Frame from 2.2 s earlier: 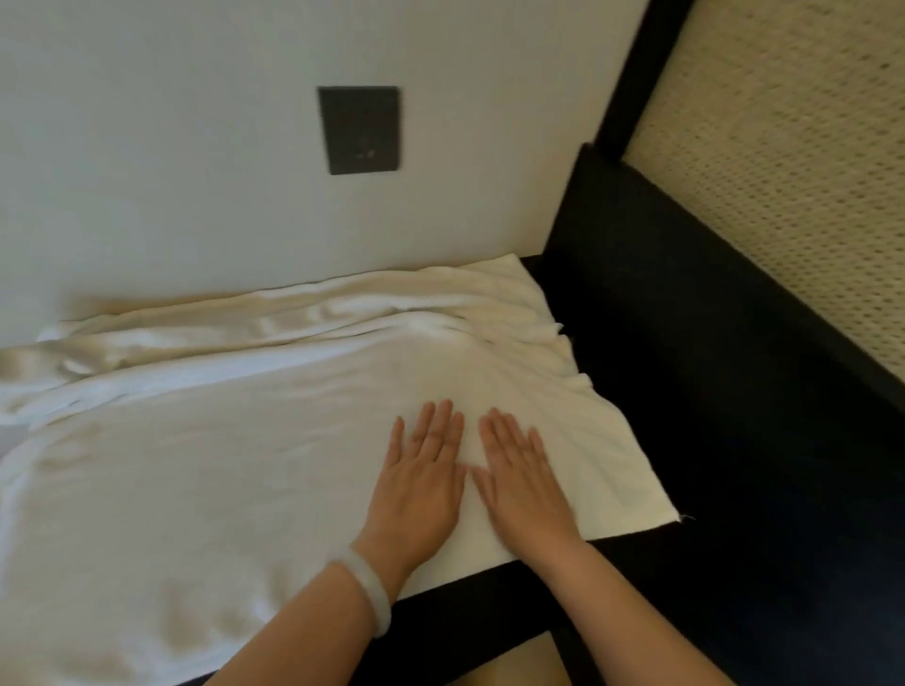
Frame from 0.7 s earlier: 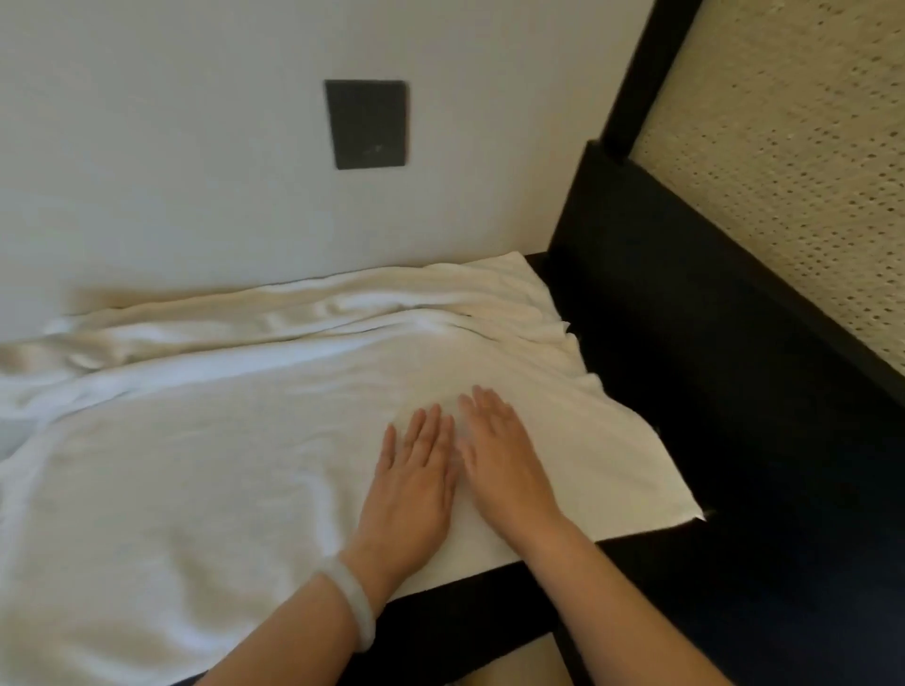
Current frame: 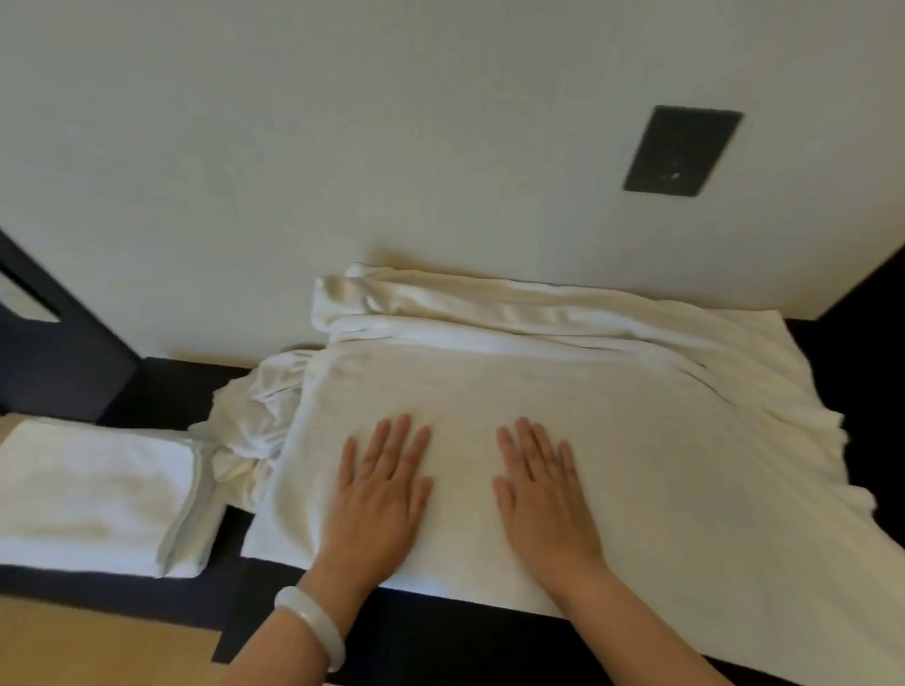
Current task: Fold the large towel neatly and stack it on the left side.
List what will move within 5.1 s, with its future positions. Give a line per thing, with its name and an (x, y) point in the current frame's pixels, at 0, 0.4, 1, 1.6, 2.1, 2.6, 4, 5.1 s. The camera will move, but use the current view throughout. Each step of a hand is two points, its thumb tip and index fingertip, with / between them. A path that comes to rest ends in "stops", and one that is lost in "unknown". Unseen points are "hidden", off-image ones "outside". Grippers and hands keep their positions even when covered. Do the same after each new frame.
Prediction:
large white towel: (594, 446) (540, 451) (483, 465) (423, 615) (535, 436) (528, 501) (520, 585) (502, 363)
left hand: (424, 477)/(421, 430) (313, 461)/(300, 462) (258, 483)/(250, 489) (189, 491)/(241, 430) (238, 398)/(243, 391) (277, 391)/(294, 401) (310, 517)/(298, 508) (303, 298)/(311, 310)
right hand: (500, 483)/(508, 444) (503, 477)/(511, 433) (506, 477)/(514, 435) (449, 574)/(448, 511) (679, 530)/(678, 552) (741, 496)/(738, 511) (660, 588)/(664, 576) (647, 312)/(667, 329)

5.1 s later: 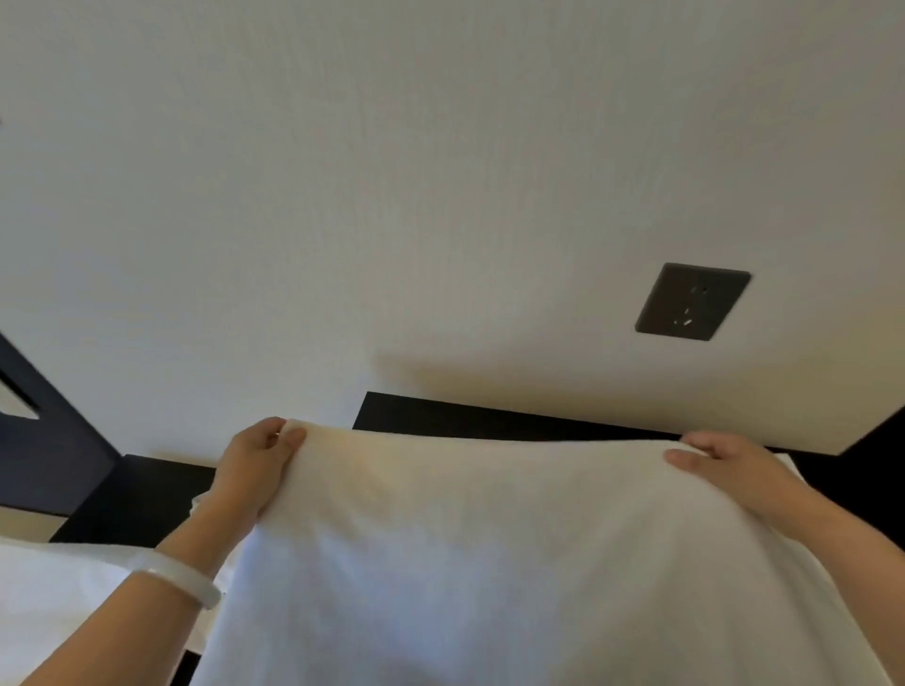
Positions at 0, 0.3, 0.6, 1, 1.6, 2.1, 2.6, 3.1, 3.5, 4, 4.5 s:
large white towel: (523, 573) (520, 560) (520, 550) (523, 563) (513, 548) (614, 500) (607, 512) (676, 469) (677, 512) (572, 552) (561, 555)
left hand: (298, 429)/(305, 442) (320, 444)/(324, 453) (316, 416)/(321, 434) (332, 440)/(339, 448) (323, 409)/(330, 429) (265, 283)/(286, 293) (251, 234)/(267, 247) (191, 171)/(217, 199) (198, 285)/(205, 294) (355, 416)/(357, 417) (376, 409)/(378, 410)
right hand: (666, 457)/(689, 479) (625, 459)/(645, 469) (634, 441)/(648, 457) (612, 453)/(628, 456) (610, 452)/(637, 459) (867, 429)/(888, 433) outside outside outside (768, 488)/(781, 473) (695, 471)/(701, 466)

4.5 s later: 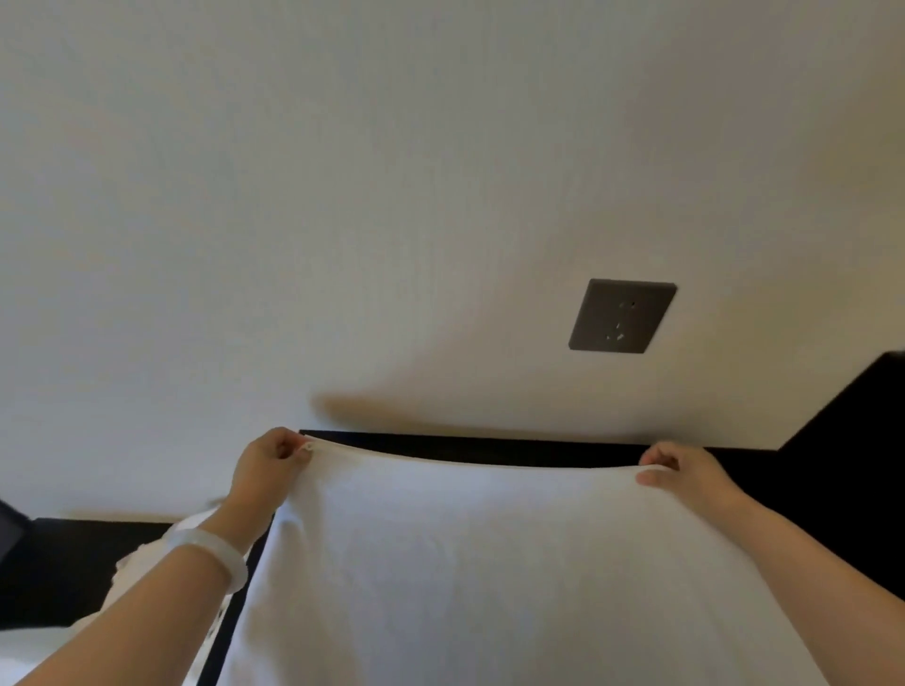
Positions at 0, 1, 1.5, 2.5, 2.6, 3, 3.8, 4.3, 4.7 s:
large white towel: (516, 587) (515, 598) (469, 618) (450, 595) (450, 595) (450, 595) (446, 585) (450, 562) (468, 577)
left hand: (305, 451)/(306, 453) (273, 619)/(245, 581) outside (308, 666)/(290, 618) (293, 664)/(262, 616) (319, 593)/(294, 540) (274, 537)/(251, 556) (250, 520)/(249, 535) (233, 528)/(235, 546)
right hand: (643, 483)/(648, 478) (305, 547)/(308, 492) (295, 529)/(314, 468) (268, 555)/(292, 497) (270, 582)/(282, 518) (269, 563)/(269, 529) (328, 464)/(314, 455) (301, 433)/(313, 431) (297, 447)/(314, 450)

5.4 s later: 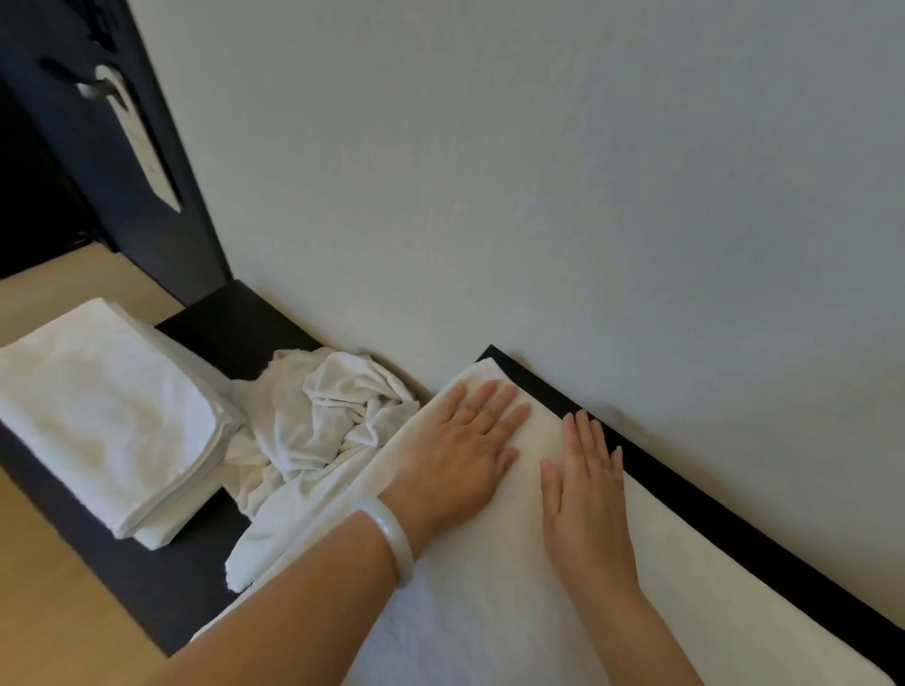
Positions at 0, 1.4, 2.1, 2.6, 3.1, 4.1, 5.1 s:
large white towel: (566, 601) (566, 601) (566, 601) outside outside outside outside
left hand: (517, 447)/(526, 397) (511, 608)/(503, 537) outside/(496, 610) outside outside outside/(354, 580) (399, 675)/(429, 597)
right hand: (544, 461)/(564, 417) outside outside outside outside outside outside

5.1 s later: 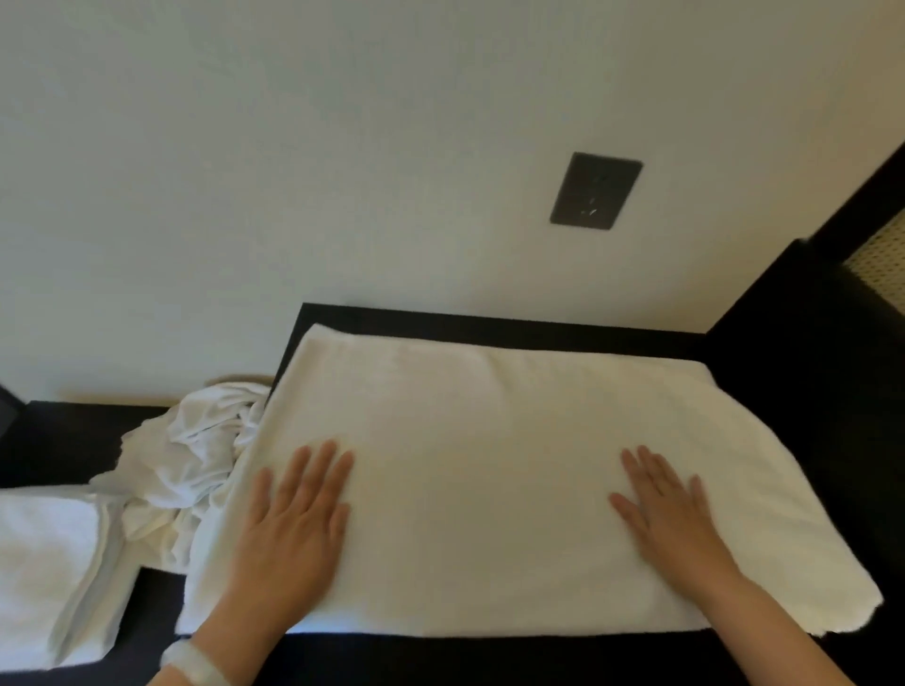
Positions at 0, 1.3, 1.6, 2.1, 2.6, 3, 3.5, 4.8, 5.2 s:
large white towel: (516, 488) (462, 456) (466, 462) (455, 466) (487, 457) (494, 440) (481, 462) (487, 452) (495, 441)
left hand: (336, 509)/(336, 464) (566, 492)/(551, 450) (563, 494)/(551, 452) (569, 495)/(553, 453) (647, 486)/(616, 424) (615, 410)/(608, 379) (597, 452)/(594, 426) stops
right hand: (622, 488)/(628, 446) (791, 590)/(773, 554) (800, 584)/(787, 568) (813, 602)/(815, 592) (742, 447)/(738, 431) (685, 421)/(676, 422) (677, 406)/(695, 395) (686, 366)/(688, 366) (676, 376)/(680, 346)

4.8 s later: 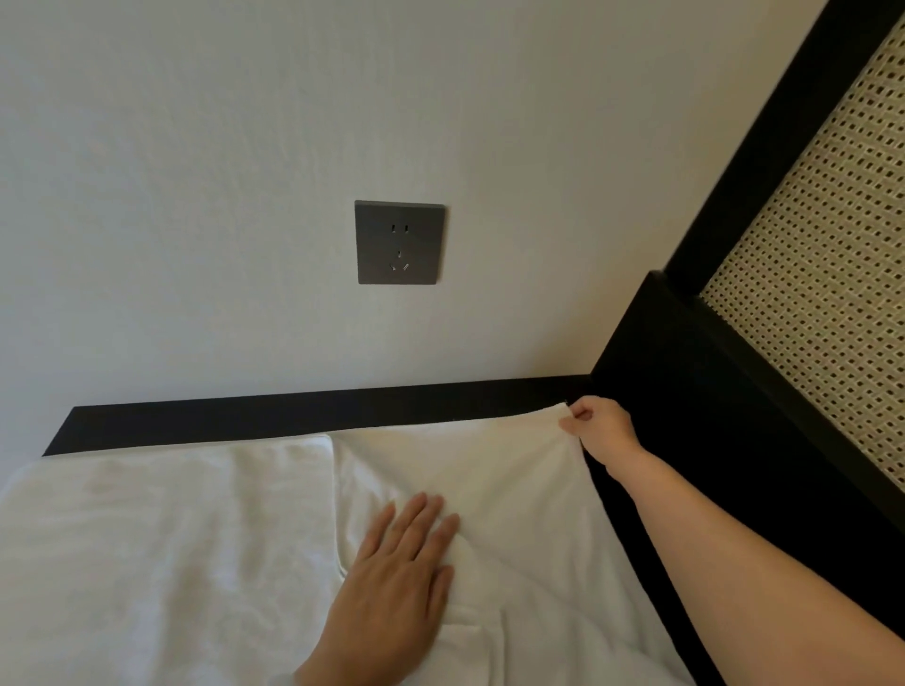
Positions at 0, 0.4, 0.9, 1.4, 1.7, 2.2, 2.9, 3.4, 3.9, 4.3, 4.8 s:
large white towel: (318, 580) (313, 574) (310, 600) (339, 583) (422, 555) (436, 569) (442, 608) (419, 591) (326, 571) stops
left hand: (446, 570)/(452, 528) (443, 570)/(452, 522) (425, 588)/(443, 559) (521, 495)/(512, 488) (532, 398)/(540, 394) (542, 416)/(558, 409) (558, 404)/(563, 398) (560, 425)/(567, 402) (580, 558)/(564, 509) (422, 491)/(411, 436) (401, 488)/(388, 452)
right hand: (565, 420)/(566, 421) (541, 445)/(548, 404) (564, 508)/(578, 461) (527, 526)/(530, 488) (574, 438)/(586, 418) (605, 524)/(618, 527) outside outside (592, 598)/(601, 548) (450, 572)/(449, 522) (404, 492)/(406, 444)

